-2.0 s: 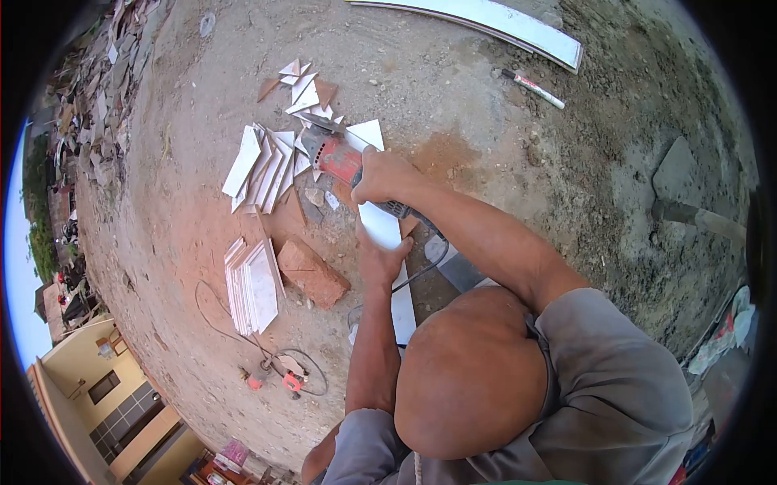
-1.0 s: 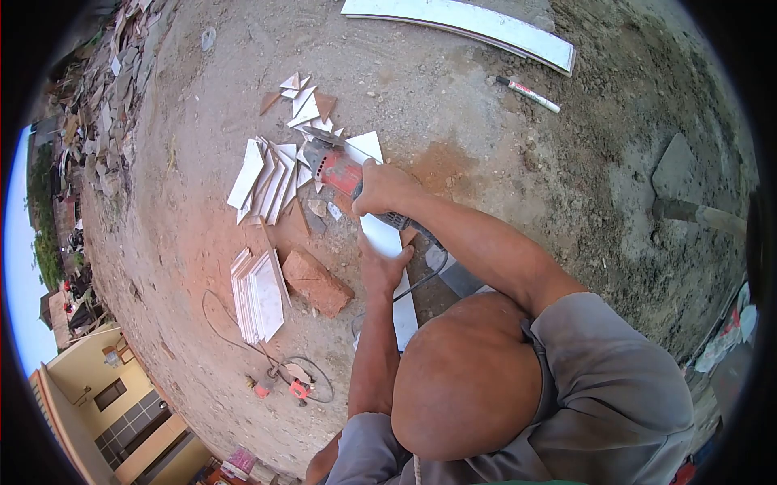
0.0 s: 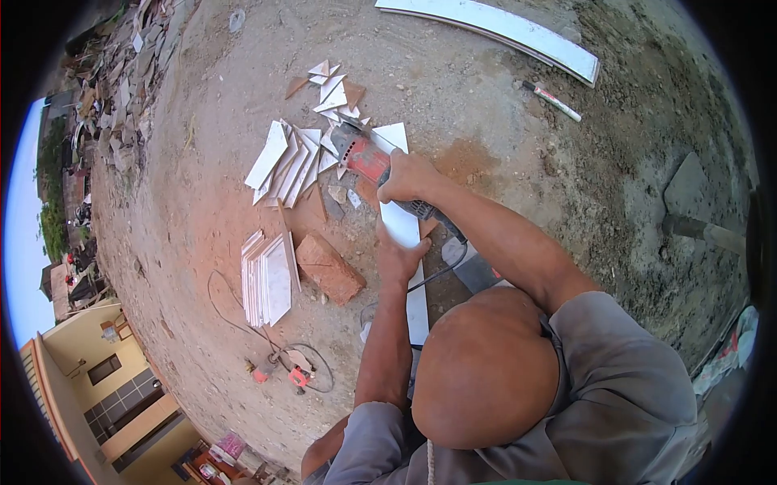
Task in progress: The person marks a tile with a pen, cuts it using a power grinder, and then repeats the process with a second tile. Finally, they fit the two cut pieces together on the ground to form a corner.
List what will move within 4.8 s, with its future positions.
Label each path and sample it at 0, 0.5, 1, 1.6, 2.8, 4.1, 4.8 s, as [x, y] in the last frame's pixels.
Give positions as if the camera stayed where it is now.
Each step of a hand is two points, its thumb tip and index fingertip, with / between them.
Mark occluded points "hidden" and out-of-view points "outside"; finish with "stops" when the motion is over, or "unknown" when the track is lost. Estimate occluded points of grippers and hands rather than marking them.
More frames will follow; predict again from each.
red angle grinder: [369, 161] [372, 163] [374, 165] [376, 165] [380, 170] [384, 173] [388, 176]
right hand: [389, 198]/[402, 165] [391, 199]/[404, 167] [393, 200]/[406, 170] [396, 201]/[407, 172] [398, 208]/[410, 175] [404, 209]/[415, 177] [409, 213]/[419, 181]

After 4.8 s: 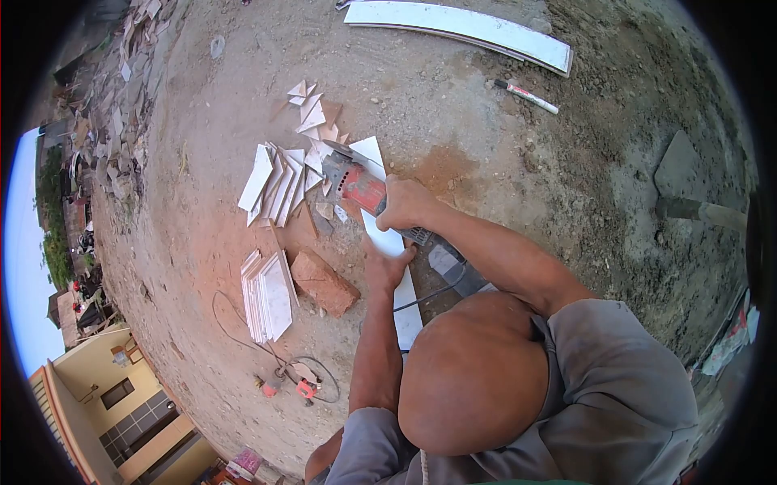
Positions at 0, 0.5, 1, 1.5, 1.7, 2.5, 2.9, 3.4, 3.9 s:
red angle grinder: [367, 190] [364, 189] [368, 191] [372, 193] [370, 191] [372, 192] [379, 199] stops
right hand: [389, 225]/[398, 192] [387, 222]/[395, 191] [389, 224]/[398, 192] [393, 228]/[402, 195] [391, 225]/[400, 193] [394, 226]/[403, 195] [404, 233]/[410, 200] stops

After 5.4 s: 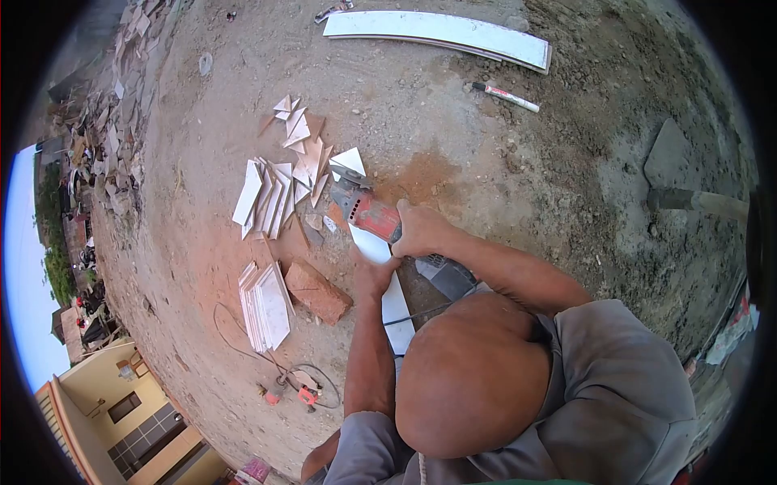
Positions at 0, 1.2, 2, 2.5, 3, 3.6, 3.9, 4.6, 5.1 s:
red angle grinder: [379, 219] [393, 221] [353, 192] [340, 191] [354, 202] [369, 209] [370, 192] [354, 200] [357, 186]
long white tile strip: [375, 250] [375, 249] [376, 251] [376, 251] [378, 253] [374, 245] [360, 238] [355, 249] [355, 249]
left hand: [400, 257]/[356, 238] [402, 253]/[362, 240] [401, 256]/[363, 240] [403, 255]/[361, 239] [400, 255]/[363, 240] [400, 256]/[355, 236] [379, 234]/[336, 224] [406, 189]/[377, 182] [452, 227]/[442, 217]
right hand: [404, 249]/[408, 218] [411, 252]/[417, 221] [376, 228]/[382, 197] [364, 225]/[372, 194] [381, 236]/[388, 205] [400, 238]/[409, 206] [408, 215]/[415, 189] [404, 211]/[409, 181] [396, 202]/[400, 172]

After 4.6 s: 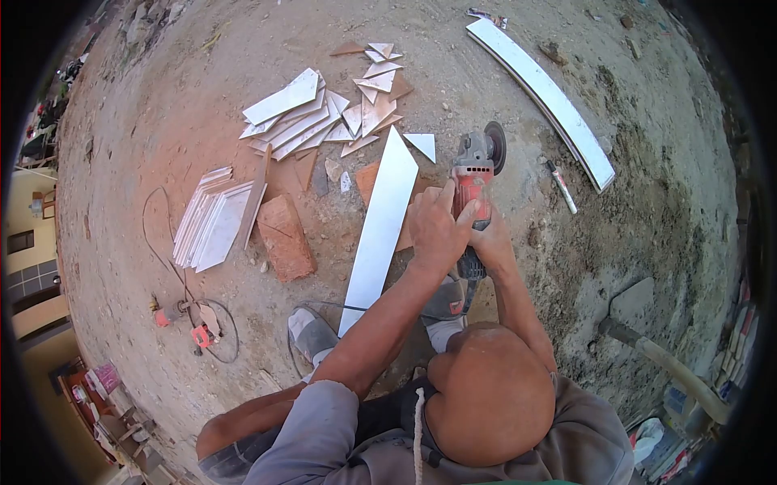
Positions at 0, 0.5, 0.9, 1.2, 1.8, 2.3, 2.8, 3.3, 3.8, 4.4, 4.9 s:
red angle grinder: [474, 194] [484, 187] [483, 166] [499, 139] [496, 137] [498, 137] [493, 146] [468, 180] stops
long white tile strip: [380, 229] [380, 229] [380, 229] [382, 222] [360, 223] [274, 233] [245, 242] [332, 201] [308, 133] [264, 173] [201, 307]
left hand: [474, 207]/[449, 183] [492, 263]/[477, 248] [481, 245]/[464, 237] [403, 238]/[358, 211] [385, 244]/[349, 217] [329, 241]/[271, 236] [314, 241]/[246, 245] [312, 247]/[274, 213] [172, 278]/[160, 274] [206, 257]/[209, 260] [180, 305]/[194, 282]
right hand: [457, 223]/[468, 200] [469, 215]/[476, 190] [472, 189]/[479, 176] [491, 164]/[515, 153] [481, 161]/[513, 152] [483, 161]/[517, 153] [462, 185]/[502, 160] [357, 246]/[362, 217] [335, 177]/[362, 143] [306, 220]/[338, 198] [221, 309]/[241, 303]

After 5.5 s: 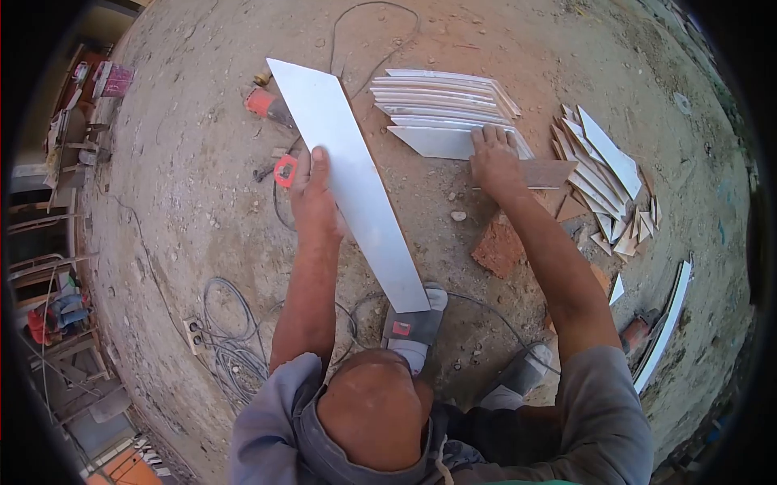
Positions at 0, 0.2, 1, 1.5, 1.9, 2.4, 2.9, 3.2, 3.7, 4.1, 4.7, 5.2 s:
long white tile strip: [358, 190] [362, 184] [365, 210] [486, 472] outside outside outside outside outside outside [566, 468] [568, 459]
white tile strip with mitred end: [452, 143] [449, 146] [584, 71] hidden hidden hidden hidden hidden hidden hidden hidden hidden
left hand: [317, 150]/[328, 140] [319, 147]/[335, 139] [319, 167]/[349, 151] outside/[543, 405] unknown
right hand: [477, 157]/[476, 135] [474, 154]/[473, 137] [598, 84]/[591, 71] unknown

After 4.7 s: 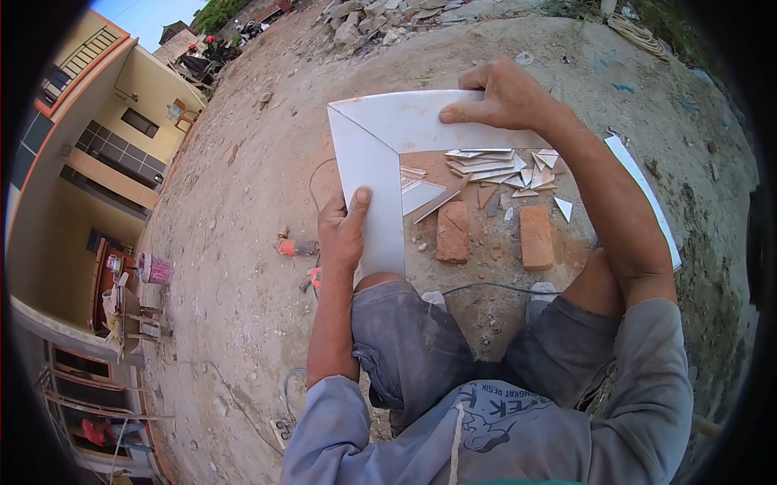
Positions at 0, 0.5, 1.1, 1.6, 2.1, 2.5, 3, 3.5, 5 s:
long white tile strip: [376, 204] [380, 204] [381, 204] [383, 204] [384, 204] [385, 204] [384, 206] [383, 210] [387, 217]
left hand: [364, 188]/[369, 183] [364, 190]/[368, 185] [365, 188]/[370, 188] [366, 188]/[372, 188] [369, 190]/[372, 188] [368, 191]/[371, 185] [368, 193]/[372, 187] [368, 194]/[371, 185] [375, 202]/[377, 193]

